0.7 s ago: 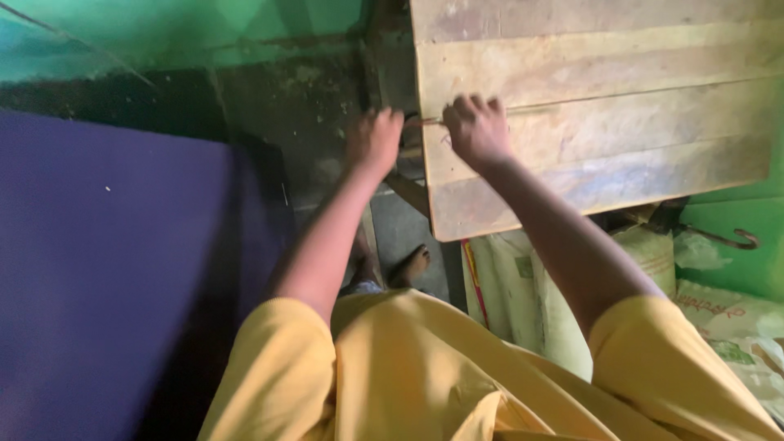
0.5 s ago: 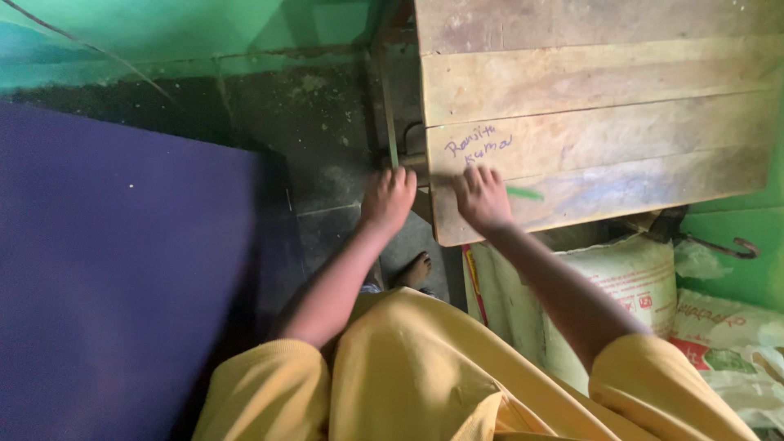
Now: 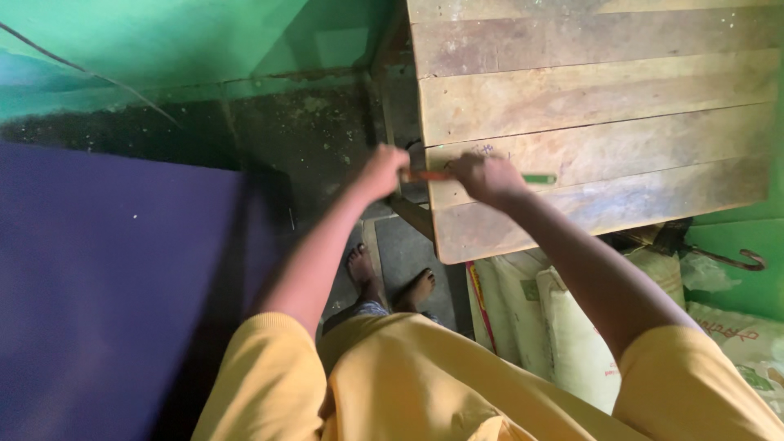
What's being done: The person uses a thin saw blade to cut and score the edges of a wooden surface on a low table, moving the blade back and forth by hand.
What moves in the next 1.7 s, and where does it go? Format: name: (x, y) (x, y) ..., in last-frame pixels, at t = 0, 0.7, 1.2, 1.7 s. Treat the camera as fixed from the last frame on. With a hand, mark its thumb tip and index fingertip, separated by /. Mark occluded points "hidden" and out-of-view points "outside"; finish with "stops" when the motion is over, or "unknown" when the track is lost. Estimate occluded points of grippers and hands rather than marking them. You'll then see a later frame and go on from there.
thin saw blade with green end: (472, 176) (478, 150) (474, 127) (460, 226)
left hand: (399, 167)/(405, 171) (404, 150)/(401, 151) (396, 129)/(399, 128) (389, 216)/(391, 213)
right hand: (461, 169)/(454, 167) (454, 154)/(447, 151) (452, 133)/(444, 131) (444, 235)/(436, 221)

